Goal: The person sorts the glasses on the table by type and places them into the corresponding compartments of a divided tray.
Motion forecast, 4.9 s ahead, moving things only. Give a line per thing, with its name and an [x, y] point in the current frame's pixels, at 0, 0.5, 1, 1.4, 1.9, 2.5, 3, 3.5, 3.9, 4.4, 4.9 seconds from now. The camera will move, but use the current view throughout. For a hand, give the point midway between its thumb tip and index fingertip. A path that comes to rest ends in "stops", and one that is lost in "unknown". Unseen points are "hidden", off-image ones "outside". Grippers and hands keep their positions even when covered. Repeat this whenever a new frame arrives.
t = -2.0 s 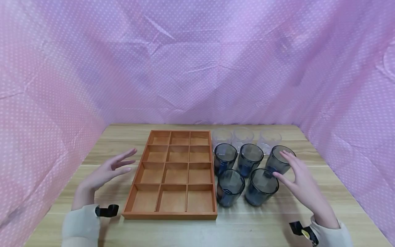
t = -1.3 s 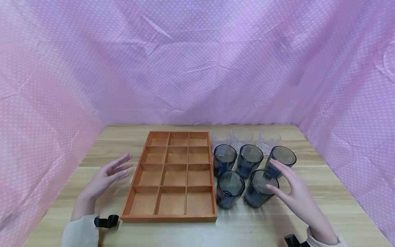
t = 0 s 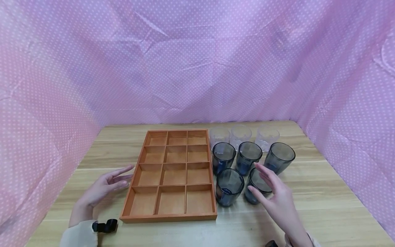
dark gray glass tumbler: [229, 187] [229, 187] [229, 187] [229, 187] [229, 187] [228, 186] [228, 187] [227, 184] [226, 180] [213, 178] [201, 170]
left hand: [124, 177] [125, 178] [126, 181] [128, 180] [130, 174] stops
right hand: [252, 178] [244, 182] [238, 186] [235, 186] [230, 186] [229, 184] [229, 186] [228, 183] [228, 178] [215, 174] [203, 164]

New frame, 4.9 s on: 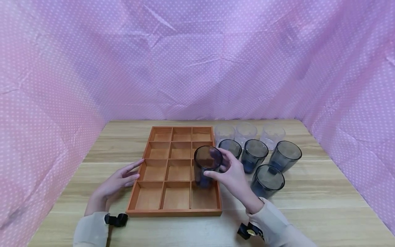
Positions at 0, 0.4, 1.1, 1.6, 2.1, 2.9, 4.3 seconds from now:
dark gray glass tumbler: [207, 166] [201, 159] [187, 150] [175, 145] [165, 141] [158, 139] [156, 141]
right hand: [209, 161] [201, 154] [187, 143] [174, 138] [163, 133] [154, 133] [155, 135]

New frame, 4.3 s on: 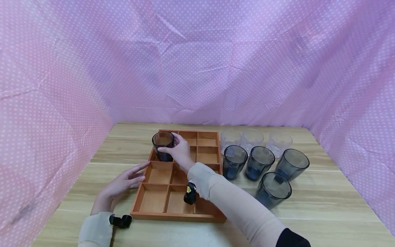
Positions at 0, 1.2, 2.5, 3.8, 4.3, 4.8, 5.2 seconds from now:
right hand: [162, 140] [162, 146] [172, 146] [190, 162] [199, 170] [207, 173] [217, 173]

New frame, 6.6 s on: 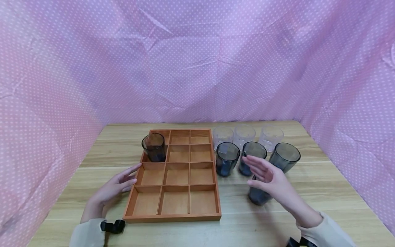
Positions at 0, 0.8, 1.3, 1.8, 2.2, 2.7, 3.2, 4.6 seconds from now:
dark gray glass tumbler: [263, 189] [263, 189] [263, 189] [263, 189] [263, 189] [267, 186] [266, 186] [247, 185]
right hand: [247, 170] [264, 171] [273, 172] [275, 178] [274, 181] [271, 182] [271, 183] [251, 179]

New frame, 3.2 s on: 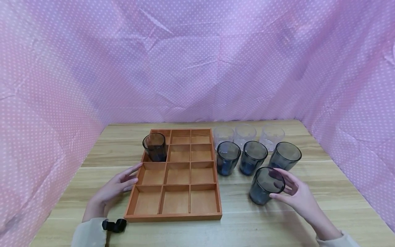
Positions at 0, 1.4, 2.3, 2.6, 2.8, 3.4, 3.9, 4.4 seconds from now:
dark gray glass tumbler: [267, 185] [248, 183] [225, 179] [217, 178] [212, 176] [202, 172] [194, 165] [185, 154]
right hand: [272, 183] [252, 178] [226, 173] [219, 172] [214, 170] [203, 165] [194, 158] [184, 146]

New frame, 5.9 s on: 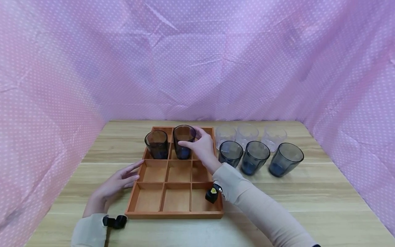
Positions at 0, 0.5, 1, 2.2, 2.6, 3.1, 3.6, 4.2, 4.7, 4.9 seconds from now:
right hand: [184, 134] [181, 138] [181, 139] [186, 139] [189, 139] [190, 142] [195, 145] [212, 144] [222, 143] [225, 143]

